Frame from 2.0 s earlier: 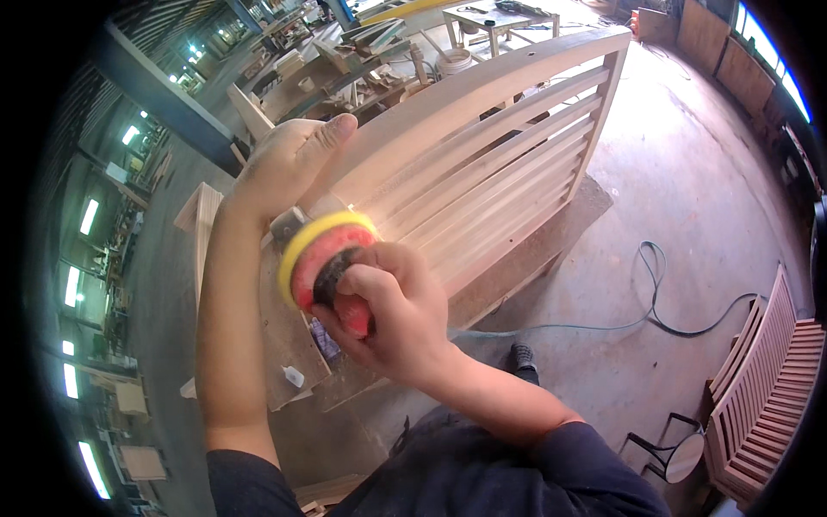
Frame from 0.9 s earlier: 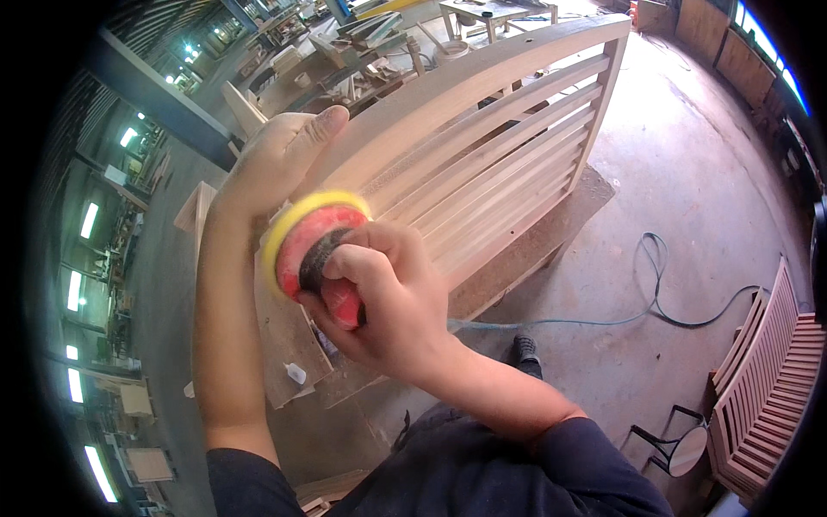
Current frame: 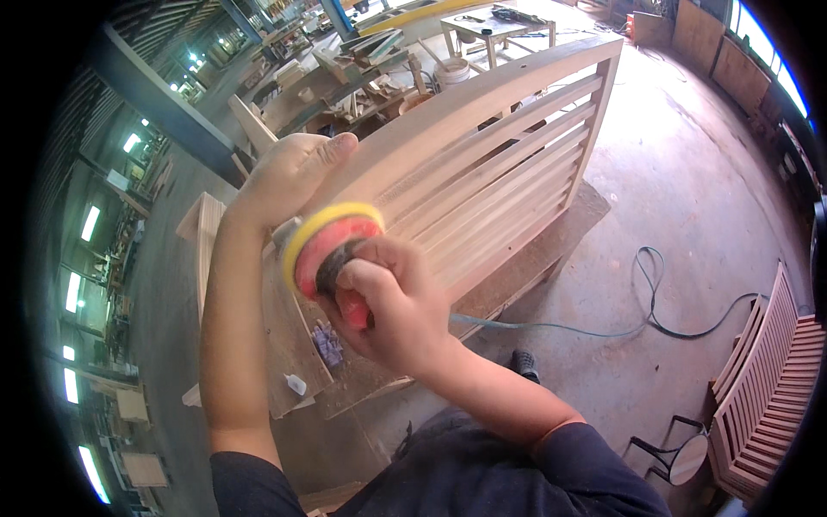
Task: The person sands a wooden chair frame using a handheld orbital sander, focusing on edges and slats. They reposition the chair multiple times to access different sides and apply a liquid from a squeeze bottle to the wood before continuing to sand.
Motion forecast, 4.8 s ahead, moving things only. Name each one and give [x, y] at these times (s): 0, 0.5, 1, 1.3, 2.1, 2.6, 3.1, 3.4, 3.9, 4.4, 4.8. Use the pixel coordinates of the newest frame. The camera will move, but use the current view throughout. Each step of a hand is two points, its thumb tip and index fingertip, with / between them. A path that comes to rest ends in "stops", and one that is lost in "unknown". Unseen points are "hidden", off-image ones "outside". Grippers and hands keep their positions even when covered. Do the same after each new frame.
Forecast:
red and yellow orbital sander: [336, 256] [369, 211] [415, 165] [419, 162] [458, 344] [552, 351] [581, 250] [572, 205] [574, 214] stops
slatted wooden chair frame: [476, 174] [490, 173] [515, 166] [526, 171] [475, 183] [482, 190] [453, 180] [413, 202] [387, 243] [371, 197] [346, 208]
left hand: [351, 137]/[325, 180] [353, 138]/[335, 181] [353, 132]/[339, 172] [355, 133]/[340, 171] [360, 139]/[335, 179] [410, 173]/[382, 121] [285, 292]/[266, 262] [269, 312]/[250, 306] [265, 347]/[251, 343] [292, 351]/[284, 354] [369, 326]/[371, 320]
right hand: [340, 300]/[345, 279] [366, 254]/[385, 228] [393, 208]/[431, 178] [406, 197]/[445, 168] [456, 357]/[463, 327] [551, 350]/[565, 322] [580, 259]/[592, 235] [573, 208]/[577, 194] [502, 228]/[495, 221] [558, 103]/[553, 114] outside

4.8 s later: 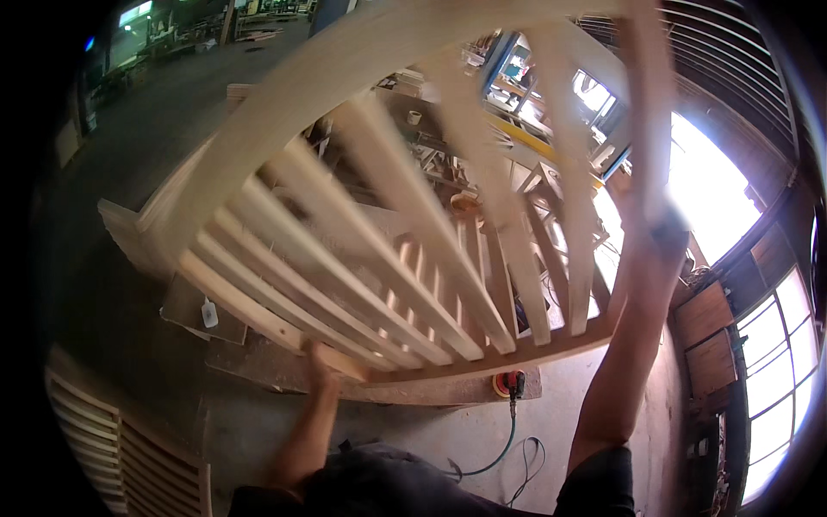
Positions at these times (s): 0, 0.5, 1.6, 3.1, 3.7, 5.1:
red and yellow orbital sander: [509, 384] [509, 384] [497, 380] [550, 334] [536, 336] [404, 290]
slatted wooden chair frame: [413, 258] [491, 300] [491, 323] [473, 318] [478, 322] [364, 335]
left hand: [313, 335]/[313, 330] [374, 399]/[378, 400] [508, 322]/[492, 283] [461, 293]/[470, 276] [457, 288]/[469, 274] [237, 273]/[225, 262]
right hand: [621, 195]/[621, 205] [360, 286]/[357, 240] [488, 392]/[511, 376] [528, 349]/[558, 352] [510, 350]/[541, 354] [409, 298]/[401, 254]

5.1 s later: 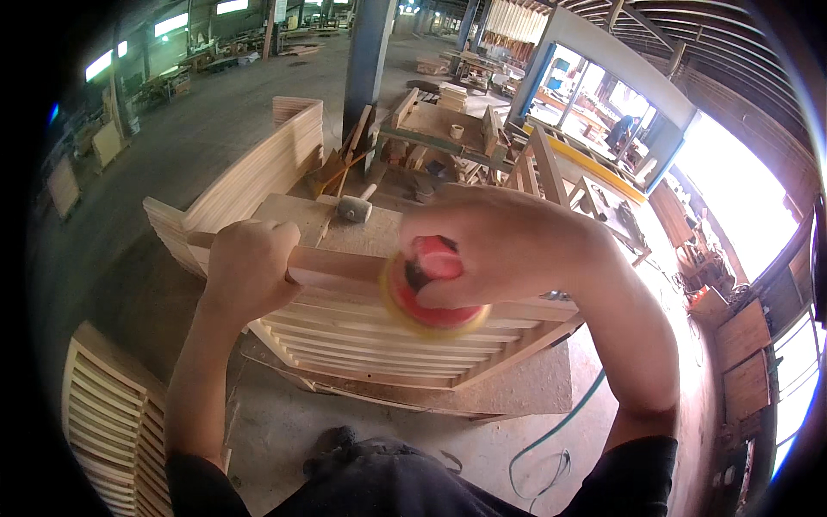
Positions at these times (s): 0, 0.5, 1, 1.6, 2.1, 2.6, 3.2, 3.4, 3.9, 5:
red and yellow orbital sander: [435, 284] [442, 294] [577, 298] [545, 290] [551, 294] [531, 293] [551, 290] [536, 287] [545, 293] [523, 286]
slatted wooden chair frame: [401, 330] [384, 319] [452, 321] [453, 329] [450, 333] [447, 336] [448, 335] [454, 333] [445, 336] [452, 333]
left hand: [289, 267]/[279, 256] [299, 267]/[287, 259] [343, 283]/[338, 267] [336, 269]/[319, 259] [331, 270]/[318, 259] [323, 271]/[312, 256] [326, 268]/[311, 257] [335, 265]/[318, 258] [331, 269]/[315, 259] [330, 266]/[321, 256]
right hand: [440, 292]/[435, 254] [453, 305]/[443, 261] [581, 318]/[572, 271] [540, 294]/[537, 258] [551, 295]/[537, 256] [528, 292]/[517, 256] [547, 290]/[540, 251] [534, 292]/[528, 254] [542, 292]/[537, 257] [524, 289]/[509, 242]

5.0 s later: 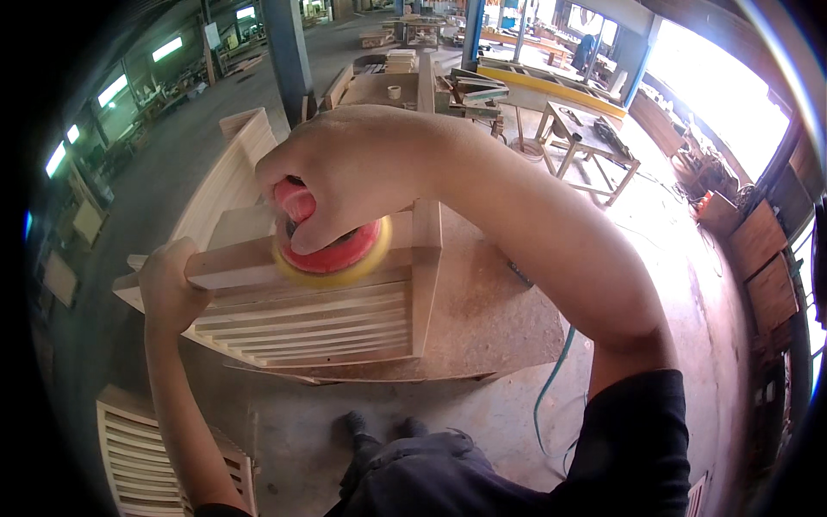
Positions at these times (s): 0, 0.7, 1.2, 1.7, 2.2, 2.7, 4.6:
red and yellow orbital sander: [327, 239] [460, 183] [405, 203] [385, 218] [511, 310] [491, 334] [407, 394]
slatted wooden chair frame: [346, 304] [349, 287] [327, 292] [344, 293] [347, 287] [350, 279] [280, 308]
left hand: [206, 272]/[192, 266] [211, 266]/[192, 268] [211, 272]/[195, 272] [207, 269]/[192, 268] [207, 277]/[194, 267] [200, 283]/[190, 276] [226, 259]/[219, 251]
right hand: [315, 243]/[300, 195] [448, 197]/[439, 163] [399, 217]/[395, 179] [378, 234]/[375, 190] [509, 318]/[516, 300] [485, 335]/[499, 312] [248, 431]/[224, 370]

